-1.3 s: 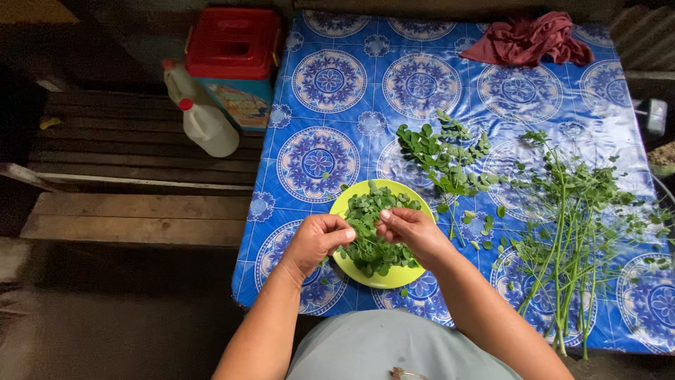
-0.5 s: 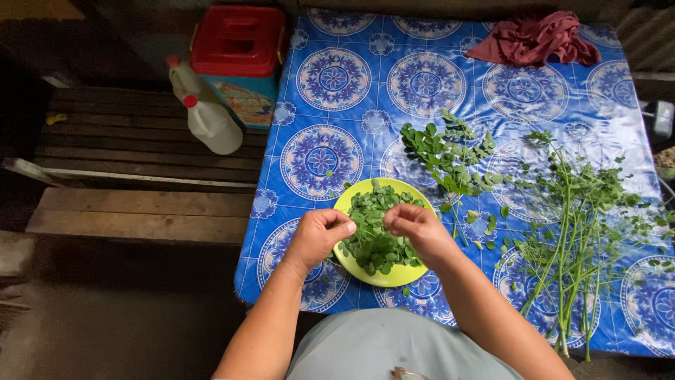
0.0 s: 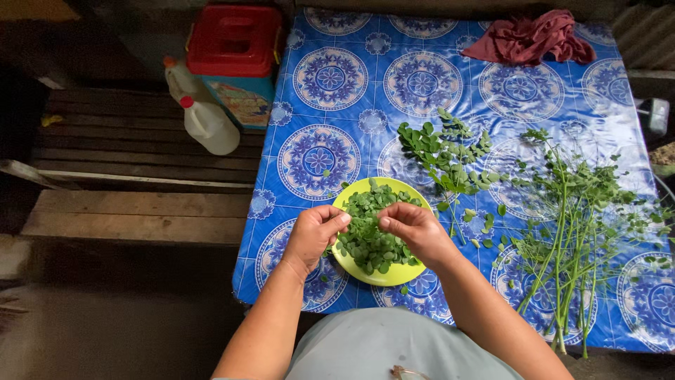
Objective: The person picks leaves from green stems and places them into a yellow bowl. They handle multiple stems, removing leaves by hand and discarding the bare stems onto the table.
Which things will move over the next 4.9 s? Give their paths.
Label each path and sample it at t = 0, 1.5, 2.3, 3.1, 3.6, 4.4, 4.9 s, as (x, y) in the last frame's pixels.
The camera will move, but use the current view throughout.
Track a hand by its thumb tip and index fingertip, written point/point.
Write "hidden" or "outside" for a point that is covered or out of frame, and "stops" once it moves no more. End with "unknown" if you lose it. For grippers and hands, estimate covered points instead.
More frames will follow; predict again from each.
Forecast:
thin green stem with few leaves: (365, 222) (379, 214) (326, 179) (322, 191) stops
left hand: (348, 217)/(349, 221) (363, 214)/(367, 222) (327, 183)/(329, 191) (371, 232)/(379, 212) (391, 224)/(395, 213) (395, 217)/(396, 213) (397, 222)/(396, 214)
right hand: (382, 221)/(377, 219) (372, 221)/(373, 214) (386, 218)/(384, 218) (386, 221)/(381, 221) (399, 215)/(400, 212) (401, 216)/(400, 221) (406, 216)/(406, 219)

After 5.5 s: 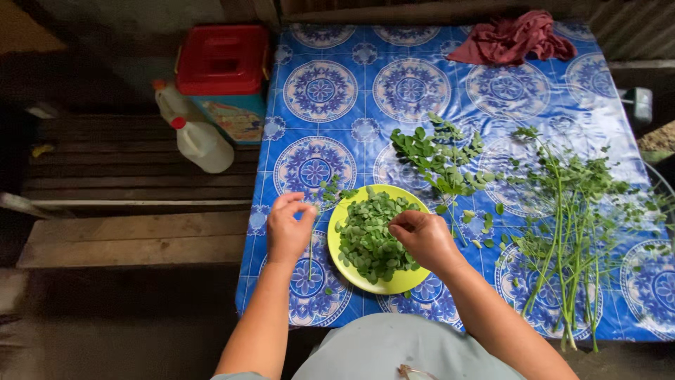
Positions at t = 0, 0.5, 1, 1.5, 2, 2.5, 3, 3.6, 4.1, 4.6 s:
thin green stem with few leaves: (321, 206) (317, 208) (340, 196) (379, 208) (379, 206) (386, 223) (378, 236) (308, 204) (280, 209) (280, 209)
left hand: (313, 210)/(309, 211) (314, 221)/(306, 221) (326, 203)/(325, 193) (370, 217)/(373, 209) (358, 210)/(361, 205) (369, 237)/(372, 233) (352, 242)/(355, 237) (311, 213)/(311, 205) (371, 230)/(370, 206) (391, 227)/(395, 216)
right hand: (392, 229)/(393, 226) (388, 235)/(389, 227) (380, 229)/(380, 224) (382, 219)/(380, 215) (403, 210)/(403, 212) (398, 214)/(389, 209) (402, 224)/(400, 225) (417, 220)/(414, 221) (399, 222)/(394, 220) (402, 215)/(396, 222)

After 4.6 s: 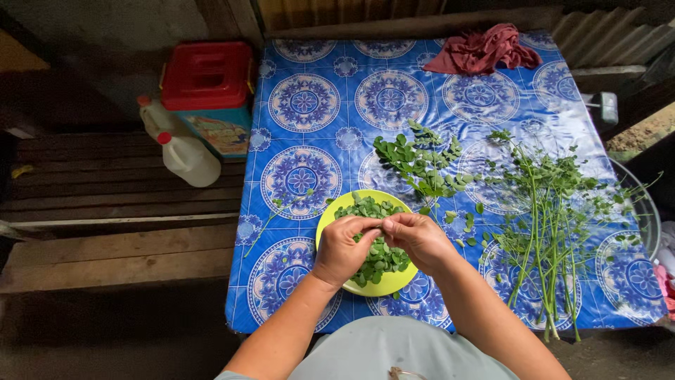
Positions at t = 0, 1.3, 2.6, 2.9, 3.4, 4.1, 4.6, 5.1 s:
left hand: (377, 233)/(380, 222) (367, 228)/(369, 223) (377, 235)/(377, 226) (376, 233)/(376, 229) (370, 231)/(368, 234) (328, 218)/(326, 222) (296, 215)/(287, 221) (288, 214)/(278, 195)
right hand: (387, 221)/(383, 228) (389, 224)/(388, 224) (383, 230)/(384, 229) (382, 230)/(384, 230) (376, 235)/(373, 229) (373, 247)/(372, 243) (429, 226)/(437, 216) (442, 220)/(444, 220)

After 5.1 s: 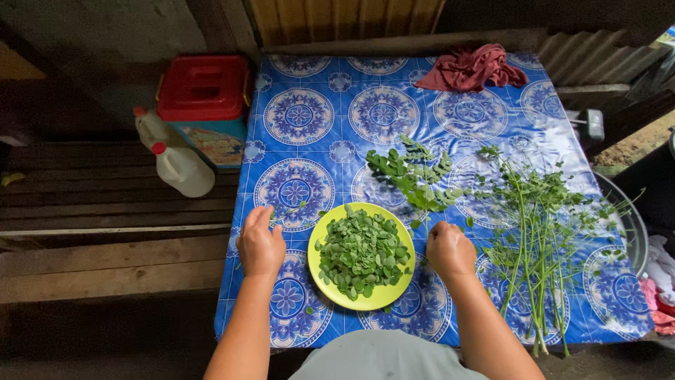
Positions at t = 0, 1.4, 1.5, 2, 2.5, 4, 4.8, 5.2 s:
large sprig with round green leaves: (393, 174) (332, 176) (328, 177) (337, 178) (342, 164) (333, 164) (330, 162) (323, 158)
left hand: (279, 227)/(270, 207) (350, 224)/(353, 223) (346, 224)/(349, 226) (333, 225)/(342, 220) (344, 226)/(350, 226) (328, 228)/(328, 230) (321, 224)/(321, 226) (319, 221)/(320, 220)
right hand: (432, 234)/(435, 234) (398, 227)/(402, 216) (394, 228)/(394, 219) (428, 223)/(428, 214) (392, 230)/(380, 220) (374, 233)/(371, 236) (370, 234)/(367, 235) (366, 237)/(364, 240)

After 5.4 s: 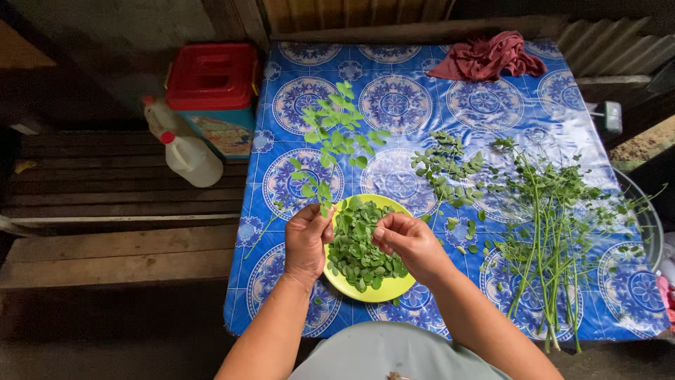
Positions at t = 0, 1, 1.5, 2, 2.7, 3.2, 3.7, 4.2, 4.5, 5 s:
large sprig with round green leaves: (334, 147) (334, 146) (323, 147) (336, 150) (356, 156) (354, 161) (360, 164) (352, 160) (368, 164) (375, 172)
left hand: (329, 210)/(332, 209) (344, 212)/(344, 215) (339, 208)/(343, 213) (345, 210)/(348, 214) (349, 217)/(350, 224) (350, 224)/(354, 223) stops
right hand: (379, 231)/(378, 236) (368, 233)/(364, 233) (369, 233)/(368, 233) (368, 233)/(369, 235) (386, 220)/(376, 216) (382, 222)/(380, 223) (380, 224)/(381, 227) (383, 222)/(381, 225) (376, 227)/(375, 230) (380, 221)/(380, 223)

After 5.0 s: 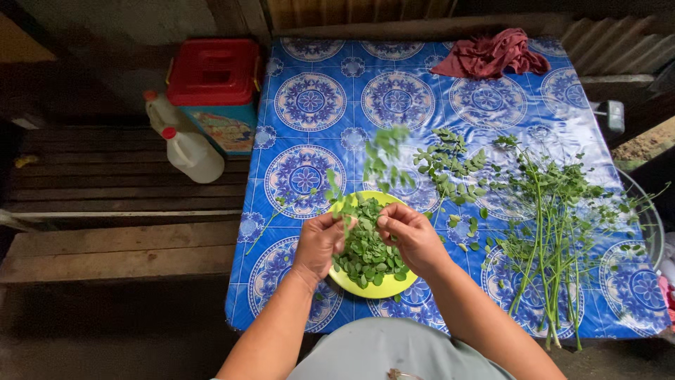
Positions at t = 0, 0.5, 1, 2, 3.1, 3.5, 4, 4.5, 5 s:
large sprig with round green leaves: (378, 169) (394, 189) (419, 217) (423, 255) (417, 220) (407, 219) (406, 222) (401, 227) (384, 230)
left hand: (351, 220)/(354, 220) (343, 220)/(344, 229) (353, 230)/(358, 229) (360, 232)/(360, 229) (362, 232)/(362, 232) (355, 227)/(357, 231) (356, 231)/(360, 231) (351, 239)/(347, 243) (337, 225)/(337, 223)
right hand: (383, 219)/(382, 220) (370, 233)/(374, 223) (379, 226)/(373, 219) (369, 233)/(373, 238) (365, 239)/(371, 244) (371, 235)/(366, 230) (390, 219)/(384, 215) (391, 228)/(386, 220) (421, 268)/(420, 269)

